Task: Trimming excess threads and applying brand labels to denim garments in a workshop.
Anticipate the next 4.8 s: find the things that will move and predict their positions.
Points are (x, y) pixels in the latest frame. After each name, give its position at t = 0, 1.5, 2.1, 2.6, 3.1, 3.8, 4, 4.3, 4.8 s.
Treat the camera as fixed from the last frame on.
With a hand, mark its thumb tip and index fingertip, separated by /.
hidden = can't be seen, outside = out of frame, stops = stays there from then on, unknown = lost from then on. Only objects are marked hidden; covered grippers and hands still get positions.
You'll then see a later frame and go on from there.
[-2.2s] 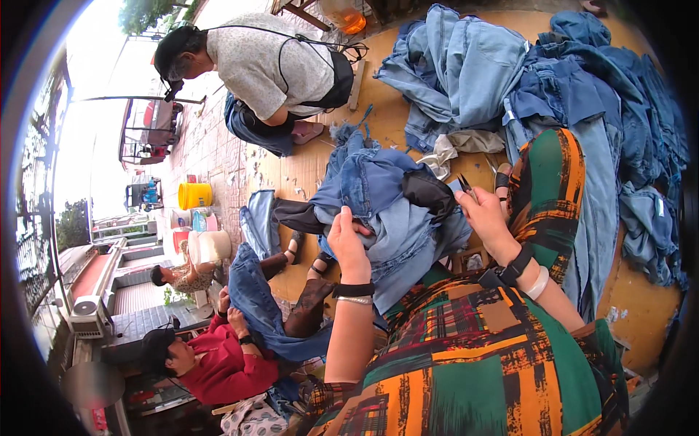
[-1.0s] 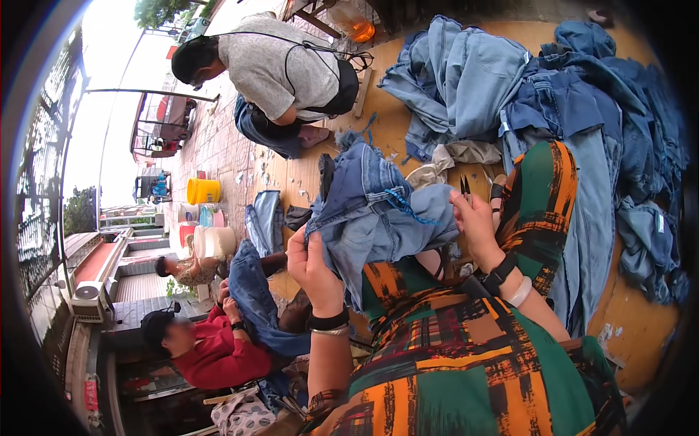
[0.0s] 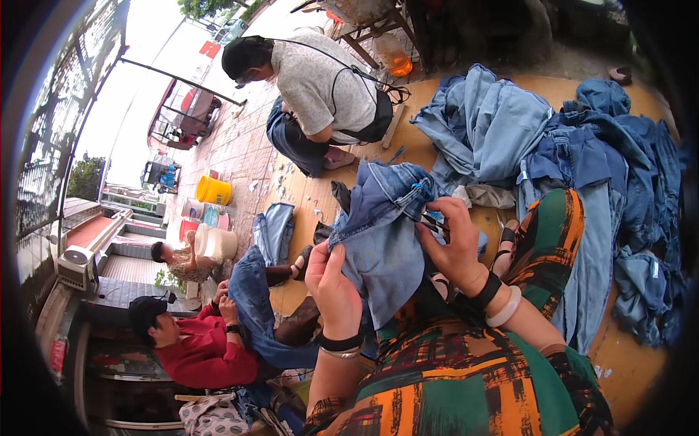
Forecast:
light blue inside-out jeans: (384, 231) (314, 241) (432, 214) (429, 229) (457, 216) (468, 218) (463, 217) (458, 208) (457, 205)
black thread snips: (435, 226) hidden (620, 85) (552, 224) (627, 219) (561, 263) (537, 275) (534, 270) (530, 265)
left hand: (337, 247)/(337, 238) (183, 222)/(179, 213) (306, 162)/(303, 153) (461, 283)/(450, 245) (466, 289)/(470, 276) (495, 262)/(498, 217) (496, 264)/(499, 214) (495, 265)/(494, 209) (487, 253)/(491, 213)
right hand: (423, 228)/(434, 206) outside/(545, 18) (596, 103)/(585, 112) (535, 227)/(533, 228) (603, 226)/(603, 219) (578, 258)/(578, 257) (521, 270)/(542, 246) (511, 238)/(511, 238) (531, 231)/(518, 239)

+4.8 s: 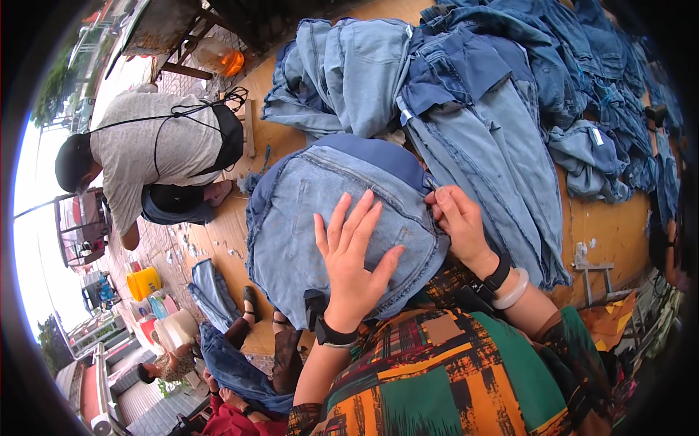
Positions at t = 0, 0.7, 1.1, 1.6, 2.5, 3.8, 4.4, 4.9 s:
light blue inside-out jeans: (339, 213) (347, 224) (348, 219) (346, 222) (344, 216) stops
black thread snips: (457, 256) (450, 233) (438, 234) (423, 235) (419, 237) (422, 238) (417, 236) (432, 228)
left hand: (400, 250)/(381, 207) (396, 229)/(394, 228) (395, 228)/(393, 227) (395, 229)/(392, 227) (393, 235)/(391, 231) (393, 238)/(396, 233) (386, 232)/(385, 230) (400, 241)/(400, 226)
right hand: (442, 192)/(431, 204) (434, 239)/(444, 228) unknown

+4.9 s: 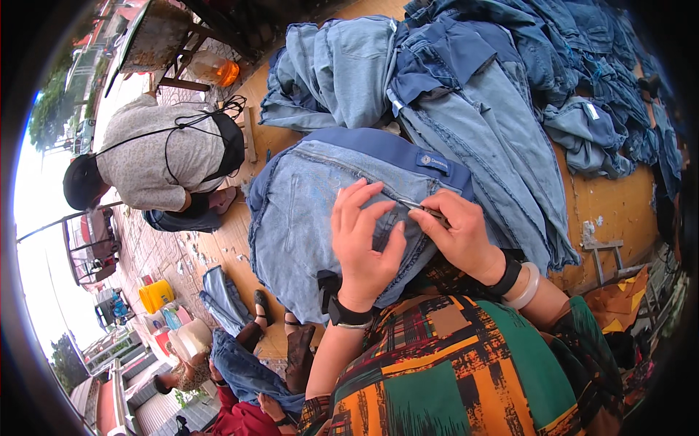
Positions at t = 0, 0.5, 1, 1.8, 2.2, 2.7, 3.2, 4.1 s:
light blue inside-out jeans: (333, 205) (333, 205) (332, 206) (330, 209) (331, 209) (350, 205) (362, 215) (306, 283)
black thread snips: (424, 209) (415, 221) (427, 217) (412, 216) (443, 210) (486, 177) (507, 168) (535, 96)
right hand: (415, 217)/(426, 210) (414, 231)/(427, 220) (417, 227)/(428, 216) (410, 225)/(421, 216) (425, 212)/(435, 206) (488, 177)/(481, 180) (498, 173)/(489, 179) (520, 130)/(505, 115)

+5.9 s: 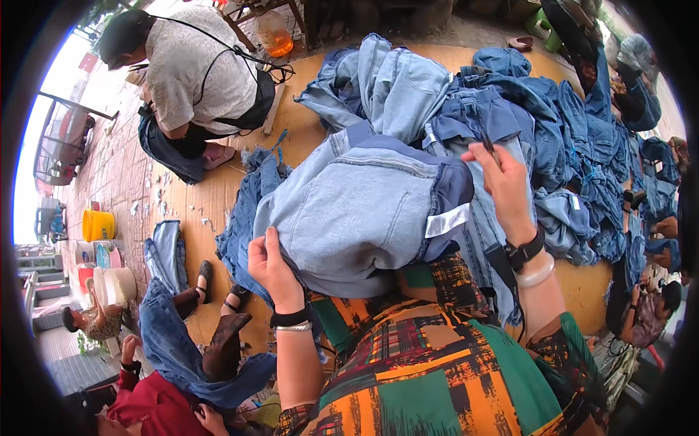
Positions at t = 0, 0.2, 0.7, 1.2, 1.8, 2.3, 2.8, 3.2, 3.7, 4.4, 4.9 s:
light blue inside-out jeans: (360, 213) (359, 209) (357, 212) (361, 213) (352, 214) (357, 190) (388, 124) (386, 89) (367, 57) (386, 191) (378, 200)
black thread snips: (488, 146) (481, 162) (472, 154) (472, 159) (480, 148) (498, 50) outside hidden hidden hidden hidden
left hand: (269, 228)/(275, 240) (268, 229)/(274, 238) (258, 235)/(265, 246) (265, 287)/(255, 278) (325, 296)/(323, 306) (289, 276)/(294, 276) (371, 227)/(363, 216) (204, 136)/(212, 129) (67, 141)/(84, 135) (260, 244)/(255, 238) (284, 290)/(291, 284)
right hand: (480, 148)/(471, 159) (476, 165)/(468, 176) (463, 161)/(465, 174) (465, 167)/(466, 180) (471, 160)/(473, 170) (490, 58)/(495, 77) unknown

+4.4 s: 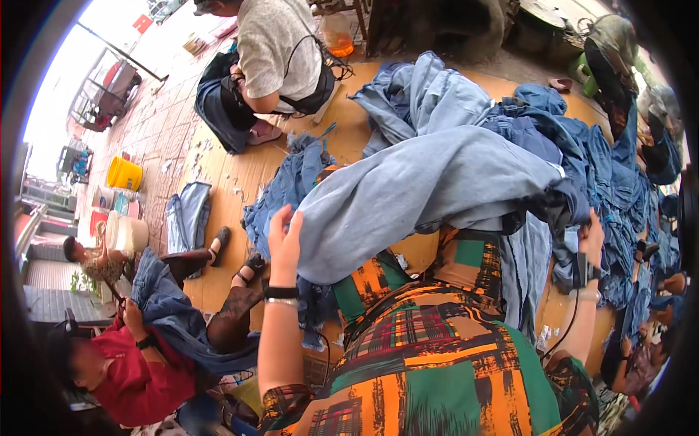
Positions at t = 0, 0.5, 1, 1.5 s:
light blue inside-out jeans: (426, 191) (413, 200) (376, 216) (381, 212)
left hand: (298, 214)/(293, 208) (306, 267)/(313, 264) (248, 264)/(246, 259) (293, 266)/(276, 261)
right hand: (593, 206)/(593, 222) (583, 209)/(581, 222) (602, 159)/(597, 156) (303, 247)/(280, 225)

